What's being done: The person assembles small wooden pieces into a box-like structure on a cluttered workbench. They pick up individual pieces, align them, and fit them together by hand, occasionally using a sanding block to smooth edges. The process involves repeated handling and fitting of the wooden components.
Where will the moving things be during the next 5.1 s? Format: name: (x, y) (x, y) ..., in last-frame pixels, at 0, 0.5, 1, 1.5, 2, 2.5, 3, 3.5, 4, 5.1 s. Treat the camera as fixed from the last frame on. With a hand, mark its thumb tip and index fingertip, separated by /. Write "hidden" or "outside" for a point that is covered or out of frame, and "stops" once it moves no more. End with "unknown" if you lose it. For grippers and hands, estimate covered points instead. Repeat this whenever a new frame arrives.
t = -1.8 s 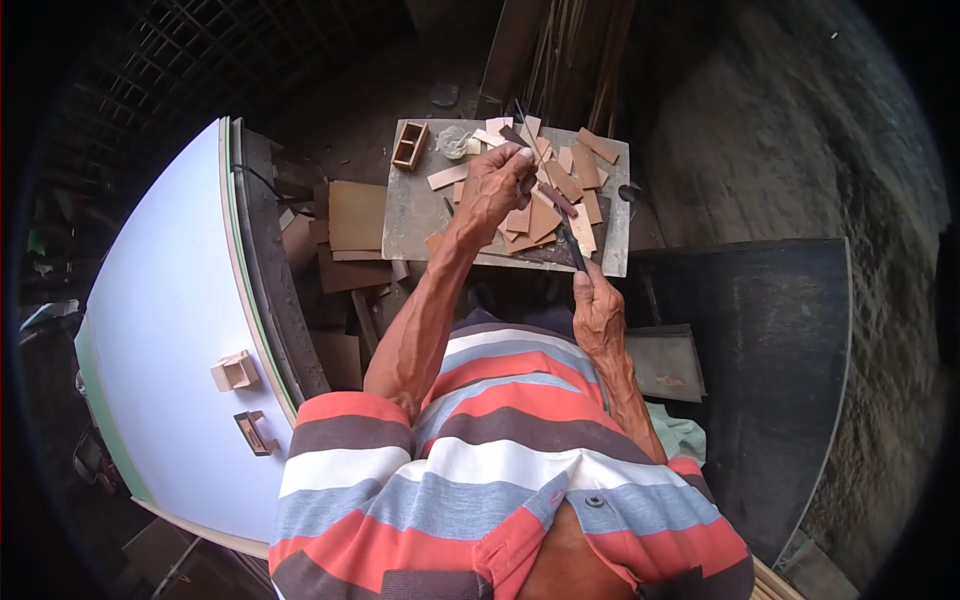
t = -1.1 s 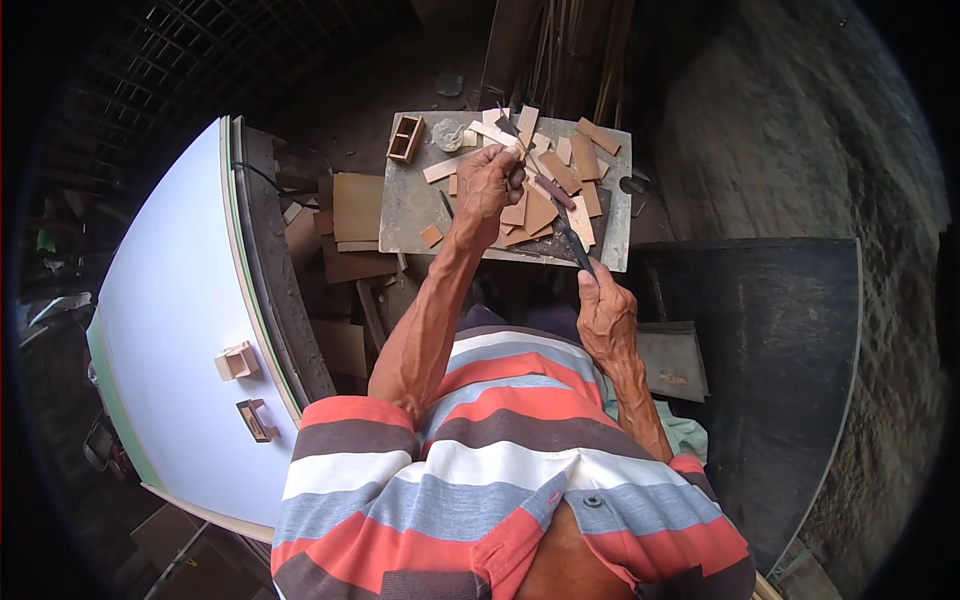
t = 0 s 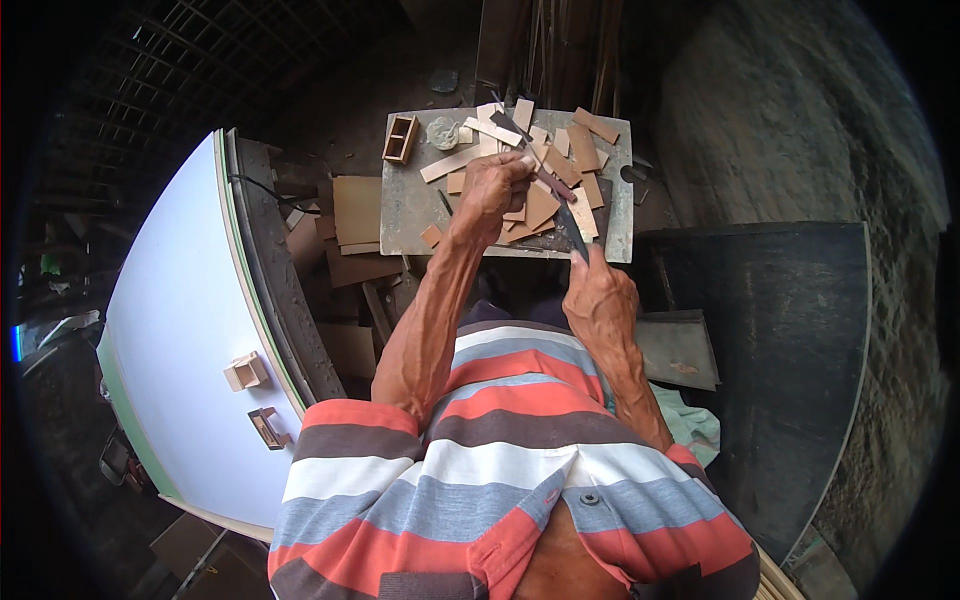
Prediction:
blue mini hacksaw: (549, 186) (547, 189) (558, 178) (565, 173) (573, 194) (588, 191) (586, 199) (586, 190) (579, 180) (578, 190)
tiny pale wood piece: (530, 160) (522, 160) (536, 156) (528, 144) (525, 144) (552, 151) (558, 160) (564, 173) (554, 167) (549, 166)
left hand: (526, 161)/(528, 173) (525, 160)/(528, 172) (535, 155)/(537, 167) (529, 144)/(531, 160) (526, 143)/(527, 159) (553, 151)/(553, 161) (564, 162)/(572, 178) (565, 171)/(564, 187) (555, 164)/(555, 176) (550, 164)/(550, 177)
right hand: (574, 264)/(584, 261) (571, 262)/(582, 265) (579, 248)/(586, 249) (589, 244)/(595, 249) (603, 272)/(607, 278) (607, 259)/(610, 258) (599, 259)/(604, 261) (599, 245)/(605, 253) stops

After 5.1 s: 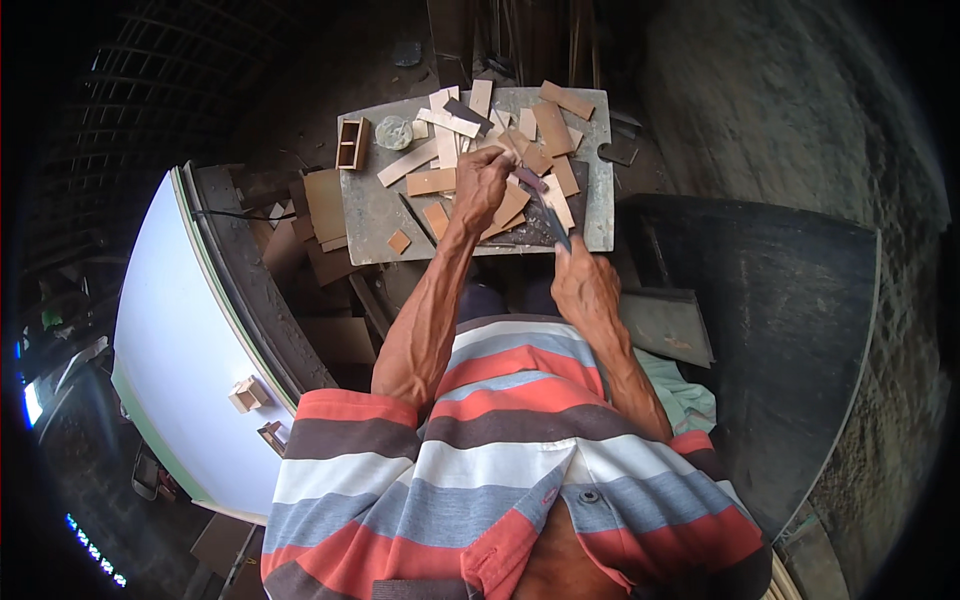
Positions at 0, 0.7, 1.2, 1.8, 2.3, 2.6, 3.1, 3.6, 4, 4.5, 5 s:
blue mini hacksaw: (538, 193) (542, 189) (536, 193) (524, 192) (540, 185) (539, 145) (524, 134) (510, 151) stops
maroon folded sandpaper: (531, 180) (531, 180) (531, 180) (531, 180) (531, 180) (531, 180) (510, 168) (491, 181) (471, 194) (503, 183) (478, 182)
tiny pale wood piece: (510, 157) (507, 159) (512, 163) (495, 160) (487, 166) (473, 178) (464, 196) (464, 188) (474, 196) stops
left hand: (510, 156)/(512, 169) (505, 157)/(505, 167) (506, 160)/(509, 168) (495, 159)/(494, 167) (485, 165)/(490, 175) (473, 175)/(480, 189) (465, 194)/(471, 207) (465, 188)/(472, 197) (474, 197)/(481, 207) stops
right hand: (561, 250)/(570, 251) (571, 252)/(581, 255) (557, 254)/(569, 257) (547, 243)/(559, 246) (552, 210)/(560, 217) (557, 186)/(569, 182) (530, 182)/(530, 167) (521, 202)/(493, 173) (512, 206)/(481, 181) (521, 192)/(509, 165) (485, 188)/(481, 192)

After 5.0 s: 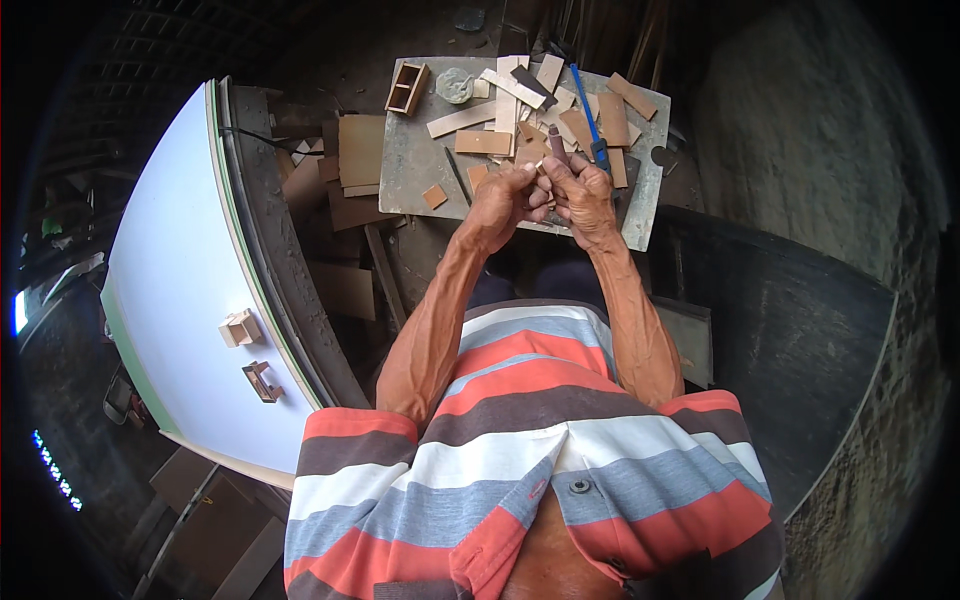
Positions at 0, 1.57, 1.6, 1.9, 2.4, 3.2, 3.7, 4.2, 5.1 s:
maroon folded sandpaper: (558, 148) (542, 179) (536, 181) (533, 191) (558, 179) (550, 178) (571, 167) stops
tiny pale wood piece: (540, 168) (511, 190) (511, 191) (517, 190) (521, 193) (528, 186) (514, 191) (517, 194) (555, 191)
left hand: (533, 168)/(544, 176) (512, 183)/(515, 187) (510, 187)/(513, 191) (517, 187)/(519, 192) (521, 190)/(525, 194) (515, 185)/(523, 184) (510, 190)/(511, 183) (511, 193)/(508, 188) (474, 160)/(483, 126)
right hand: (549, 160)/(542, 164) (546, 195)/(540, 161) (544, 200)/(539, 165) (541, 220)/(535, 180) (561, 197)/(555, 168) (540, 190)/(545, 195) (571, 176)/(579, 161) (518, 191)/(515, 186) (553, 191)/(551, 191)

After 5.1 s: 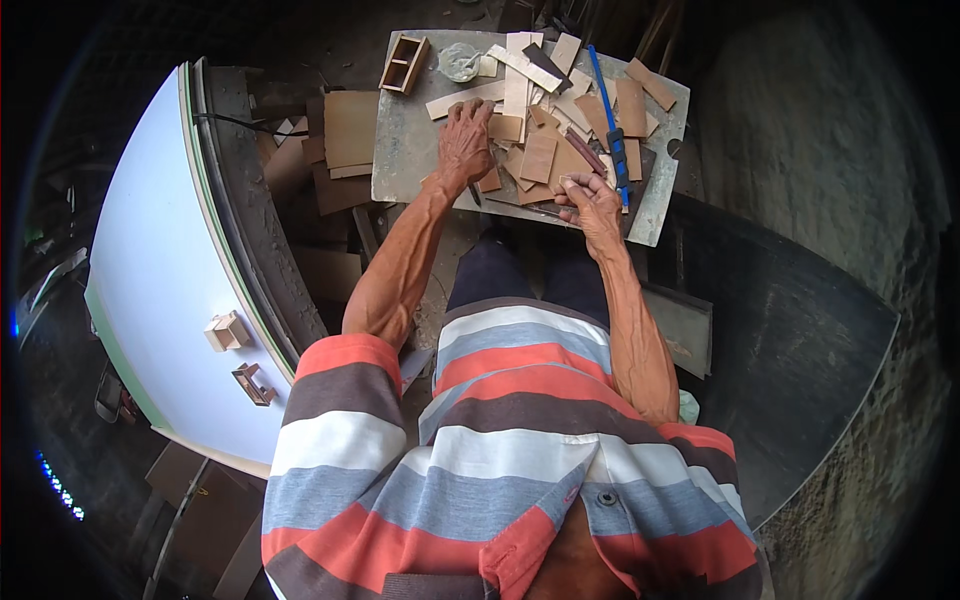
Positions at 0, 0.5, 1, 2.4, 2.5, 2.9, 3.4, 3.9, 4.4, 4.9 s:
blue mini hacksaw: (612, 126) (612, 126) (612, 126) (612, 126) (612, 126) (615, 126) (638, 123) stops
tiny pale wood piece: (569, 181) (591, 191) (613, 162) hidden hidden hidden hidden hidden hidden hidden
partly assembled wooden box: (538, 153) (538, 153) (564, 159) (500, 238) (482, 247) (455, 261) (467, 252) (474, 247) (481, 248) (488, 242)
left hand: (479, 143)/(490, 106) (551, 173)/(527, 135) (569, 186)/(565, 137) (500, 260)/(503, 219) (483, 266)/(484, 227) (457, 277)/(460, 243) (469, 268)/(476, 237) (478, 264)/(482, 235) (486, 262)/(488, 231) (493, 260)/(495, 226)
right hand: (567, 182)/(564, 181) (593, 197)/(592, 190) (610, 180)/(607, 168) (557, 181)/(561, 176) (555, 170)/(560, 165) (596, 162)/(618, 154) (628, 164)/(643, 159) (604, 145)/(614, 135) (594, 147)/(606, 134) (597, 139)/(610, 120)

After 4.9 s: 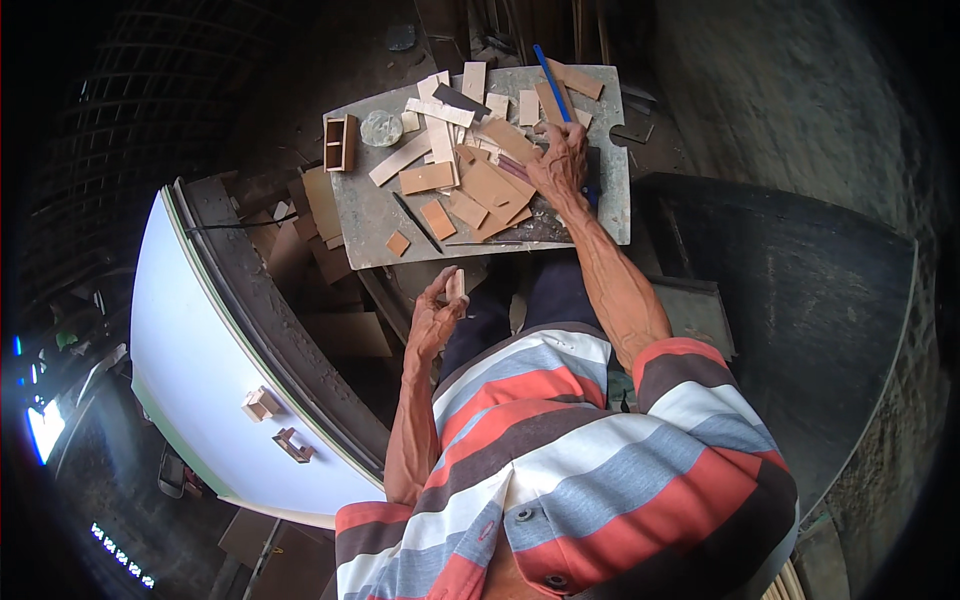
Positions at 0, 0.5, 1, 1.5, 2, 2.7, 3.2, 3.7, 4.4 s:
maroon folded sandpaper: (513, 168) (513, 168) (513, 168) (513, 168) (513, 168) (513, 201) (508, 215) (514, 239) (589, 236)
tiny pale wood piece: hidden hidden (556, 163) (554, 169) (488, 204) (486, 219) (498, 231) (496, 213) (506, 212)
partly assembled wooden box: (456, 286) (460, 252) (493, 176) (484, 177) stops
left hand: (463, 302)/(460, 270) (472, 266)/(450, 231) (505, 194)/(483, 152) (545, 179)/(547, 170) (492, 203)/(493, 206) (489, 220)/(494, 222) (492, 226)/(503, 230) (495, 213)/(507, 216) (505, 213)/(511, 218)
right hand: (537, 154)/(543, 131) (551, 131)/(553, 125) (562, 166)/(564, 163) (558, 179)/(557, 177) (570, 188)/(570, 182) (541, 225)/(550, 220) (527, 233)/(541, 239) (531, 257)/(513, 213) (608, 260)/(580, 210)

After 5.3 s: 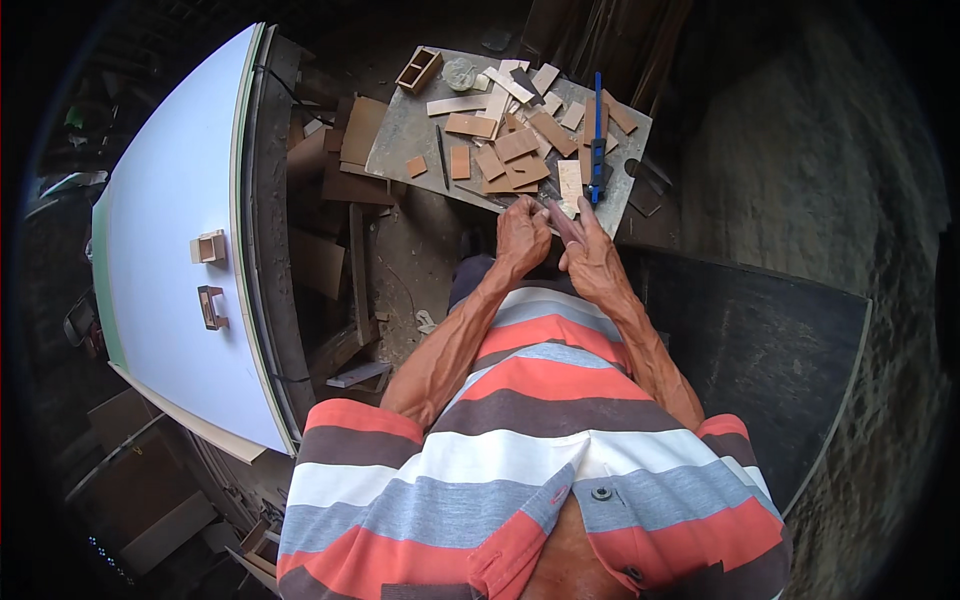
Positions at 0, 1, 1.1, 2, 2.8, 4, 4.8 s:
maroon folded sandpaper: (564, 223) (572, 217) (568, 218) (576, 184) (566, 173) stops
tiny pale wood piece: (540, 208) (558, 217) (555, 212) (532, 196) (527, 191) (569, 133) (576, 136)
partly assembled wooden box: (516, 144) (516, 144) (516, 144) (516, 144) (516, 144) (537, 137) (557, 143)
left hand: (543, 208)/(540, 214) (559, 212)/(560, 221) (555, 213)/(554, 220) (530, 197)/(534, 204) (518, 183)/(515, 182) (539, 130)/(545, 121) (557, 117)/(569, 138)
right hand: (575, 243)/(585, 199) (571, 237)/(585, 199) (569, 237)/(583, 199) (584, 202)/(576, 172) (539, 193)/(535, 194) (572, 140)/(570, 138) (581, 141)/(578, 137)

